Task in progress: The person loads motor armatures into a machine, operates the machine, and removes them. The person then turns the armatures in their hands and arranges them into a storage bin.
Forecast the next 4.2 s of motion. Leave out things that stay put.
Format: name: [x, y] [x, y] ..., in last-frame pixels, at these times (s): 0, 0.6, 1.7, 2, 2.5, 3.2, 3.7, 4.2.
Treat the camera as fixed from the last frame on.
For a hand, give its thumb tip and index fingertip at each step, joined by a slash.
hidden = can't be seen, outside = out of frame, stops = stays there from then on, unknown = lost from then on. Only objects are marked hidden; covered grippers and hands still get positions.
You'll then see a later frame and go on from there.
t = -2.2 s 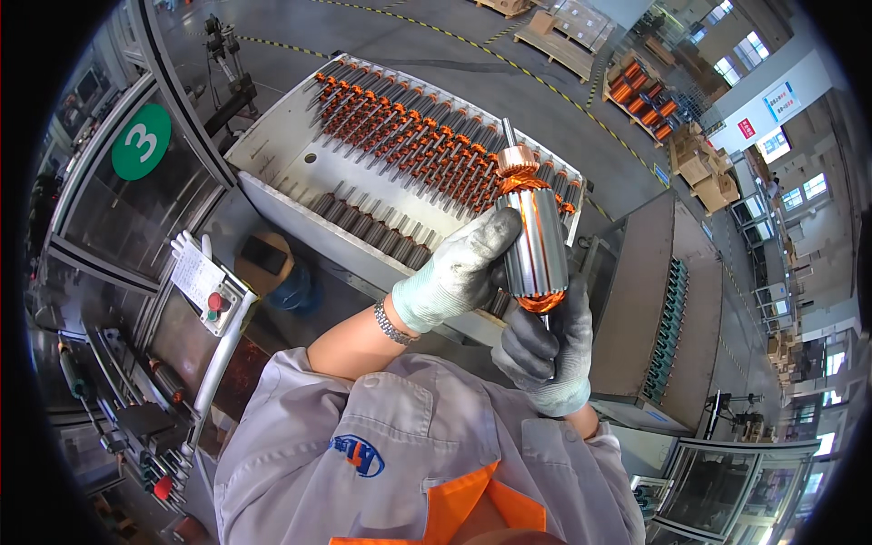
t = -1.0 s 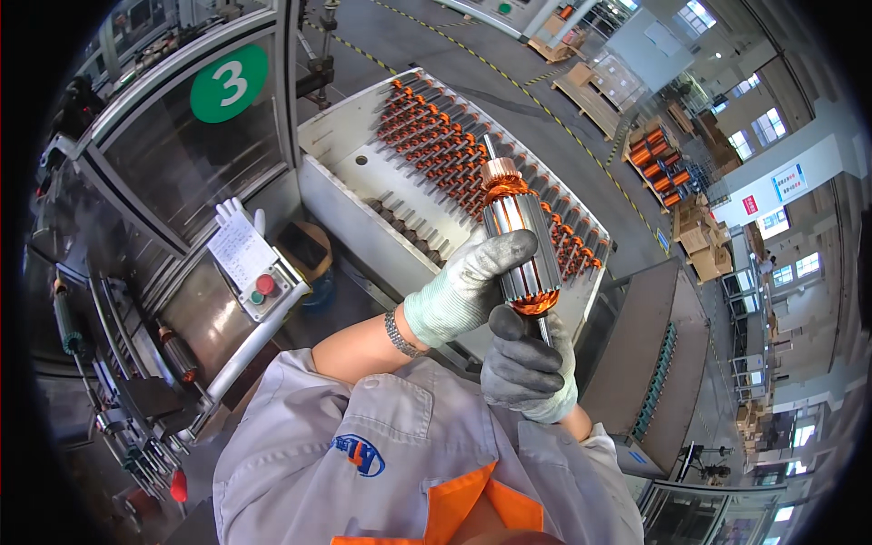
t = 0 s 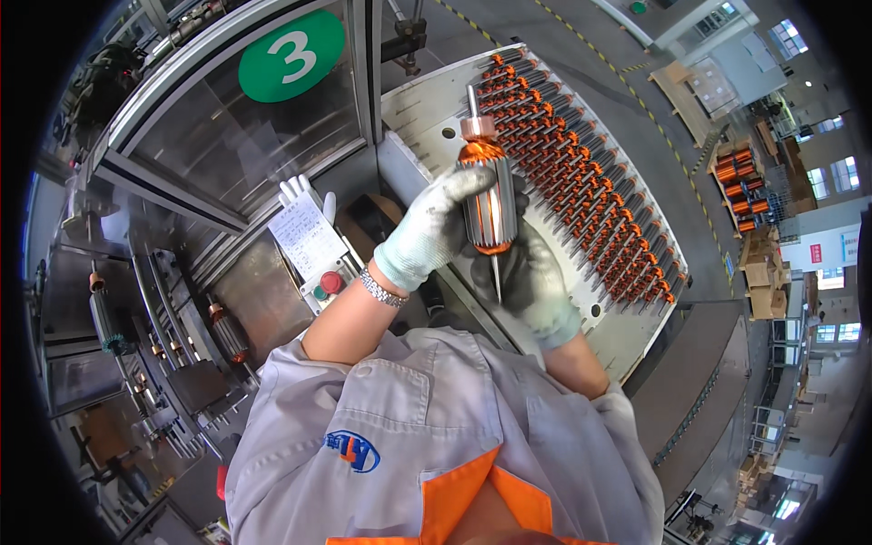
copper-wound motor armature: [488, 198] [471, 167] hidden hidden hidden hidden hidden hidden
copper-wound motor armature: [229, 334] [229, 334] [254, 311] [367, 267] [585, 335] [621, 352] [617, 382] [569, 405]
left hand: [480, 174]/[509, 167] [332, 182]/[335, 163] [258, 302]/[251, 302] [370, 240]/[384, 216] [571, 297]/[593, 259] [604, 324]/[626, 277] [576, 352]/[622, 277] [545, 377]/[604, 288]
right hand: [531, 218]/[477, 233] [473, 176]/[469, 163] [448, 201]/[443, 179] [397, 313]/[416, 244] [568, 359]/[563, 326] [634, 365]/[579, 358] [638, 367]/[576, 420] [598, 388]/[546, 450]

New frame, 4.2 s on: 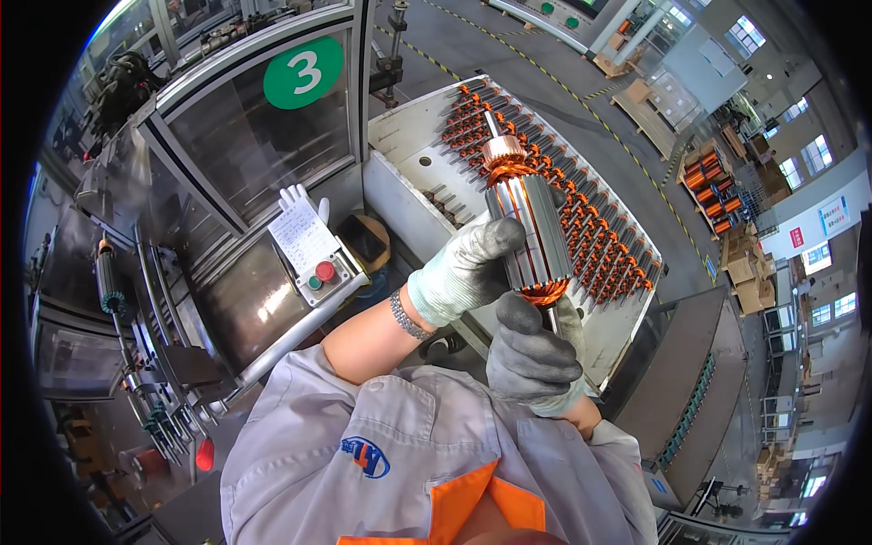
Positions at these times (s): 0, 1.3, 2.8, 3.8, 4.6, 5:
copper-wound motor armature: [527, 232] [467, 128] outside hidden hidden hidden
copper-wound motor armature: hidden hidden outside hidden [307, 495] [651, 358]
left hand: [506, 227]/[550, 195] [453, 136]/[462, 138] outside outside [296, 440]/[307, 418] [601, 286]/[594, 255]
right hand: [566, 275]/[529, 322] [483, 171]/[460, 178] [421, 193]/[411, 186] [507, 294]/[518, 265] [437, 394]/[418, 354] [595, 351]/[586, 291]

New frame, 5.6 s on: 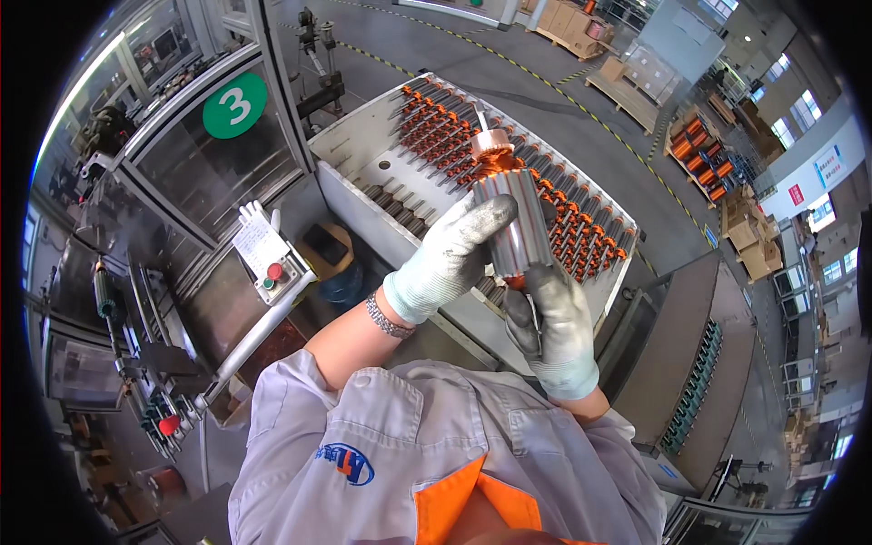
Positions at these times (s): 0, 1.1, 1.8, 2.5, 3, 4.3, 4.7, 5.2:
copper-wound motor armature: [511, 221] [391, 176] [287, 176] [245, 195] [288, 143] [356, 179] [351, 180] hidden
left hand: [500, 200]/[525, 188] [387, 181]/[440, 144] [319, 181]/[389, 141] [301, 185]/[308, 155] [317, 146]/[341, 143] [243, 332]/[225, 332] [242, 333]/[224, 333] [237, 263]/[230, 270]
right hand: [538, 267]/[512, 260] [506, 195]/[404, 232] [418, 201]/[364, 264] [336, 225]/[340, 212] [364, 181]/[334, 209] [364, 202]/[357, 198] [355, 213]/[352, 201] [452, 231]/[451, 226]

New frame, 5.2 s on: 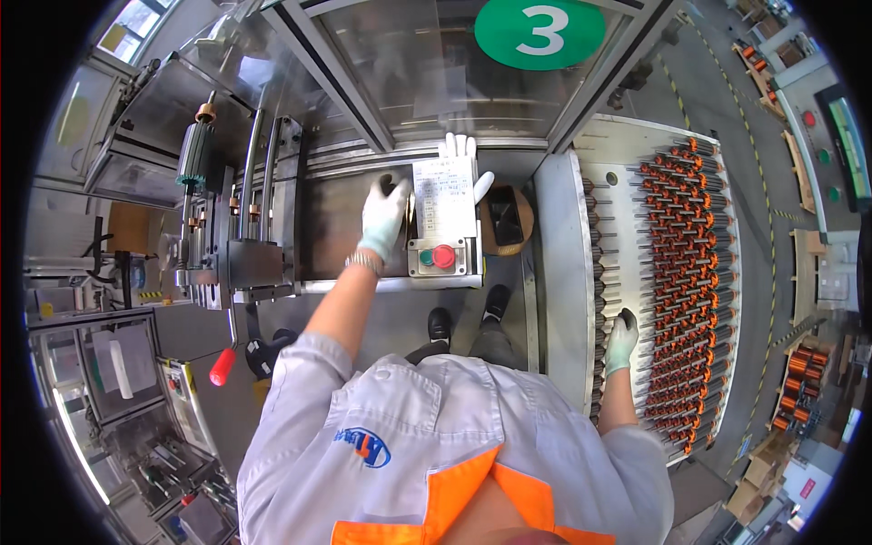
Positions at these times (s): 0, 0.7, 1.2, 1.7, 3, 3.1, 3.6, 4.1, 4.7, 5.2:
white paper slip with handwriting: [444, 199] [479, 156] [688, 124] [711, 158] [719, 162] stops
left hand: [403, 184]/[389, 177] [407, 154]/[408, 132] [660, 114]/[658, 108] [701, 151]/[700, 146] [351, 228]/[336, 211] [356, 231]/[339, 214] [364, 228]/[346, 211] [357, 231]/[339, 214] [354, 223]/[337, 209] [352, 221]/[334, 207]
right hand: [619, 317]/[621, 307] [678, 241]/[671, 232] [692, 164]/[690, 166] [691, 172]/[692, 176] [588, 406]/[587, 405] [587, 418]/[589, 417] [598, 419]/[595, 418] stops

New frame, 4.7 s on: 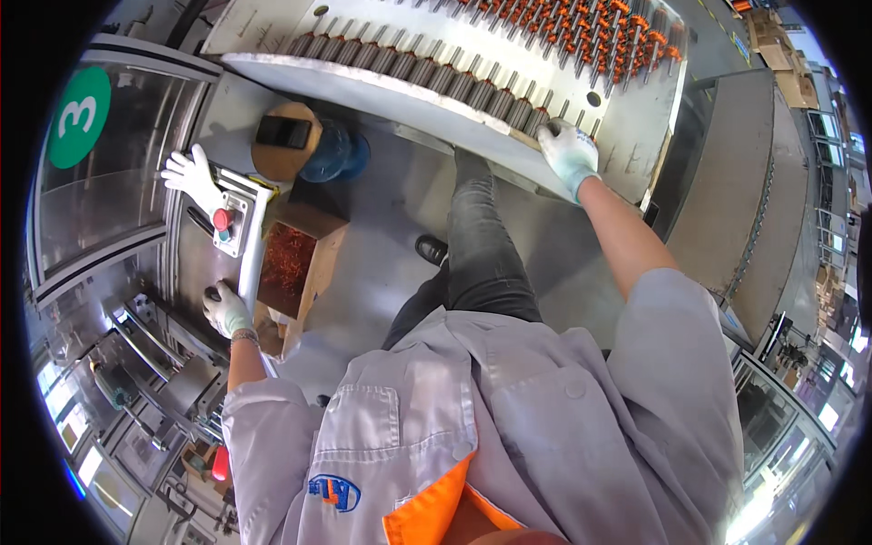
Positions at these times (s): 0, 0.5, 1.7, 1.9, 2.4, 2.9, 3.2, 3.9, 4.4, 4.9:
left hand: [219, 281]/[209, 290] [215, 283]/[206, 293] [218, 285]/[209, 291] [220, 284]/[210, 290] [221, 284]/[212, 293] [222, 286]/[210, 294] [221, 289]/[211, 295] [226, 284]/[217, 290] [224, 284]/[218, 287] [168, 270]/[167, 271]
right hand: [542, 128]/[547, 132] [546, 125]/[549, 127] [587, 118]/[584, 112] [593, 118]/[589, 112] [594, 117]/[591, 112] [570, 119]/[573, 118] [560, 127]/[576, 128] [544, 127]/[550, 133] [538, 121]/[541, 128] [537, 120]/[542, 125]

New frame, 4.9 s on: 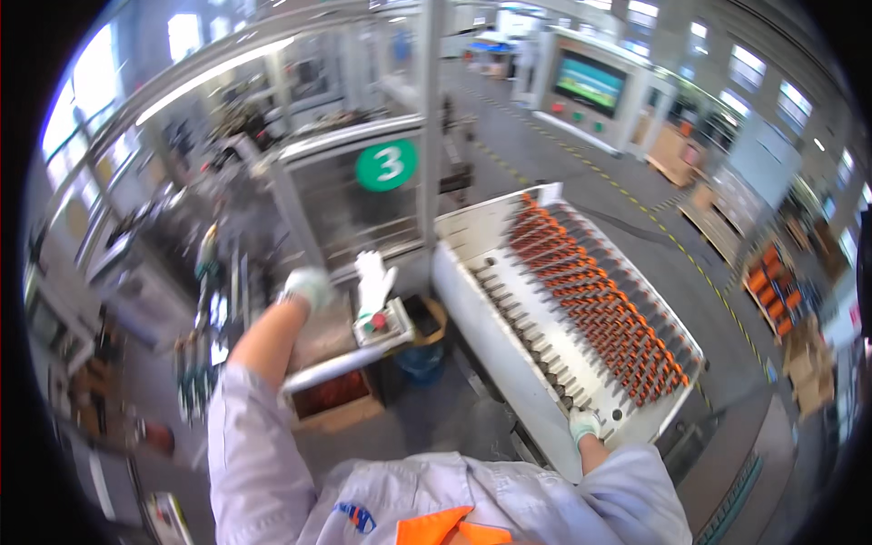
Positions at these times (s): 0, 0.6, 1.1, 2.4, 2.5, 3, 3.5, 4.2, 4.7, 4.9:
left hand: [328, 293]/[320, 291] [286, 343]/[294, 342] [308, 339]/[306, 327] [277, 323]/[287, 321] [273, 326]/[282, 325] [288, 322]/[286, 320] [298, 319]/[295, 316] [302, 315]/[297, 318] [299, 317]/[293, 320] [295, 324]/[288, 326]

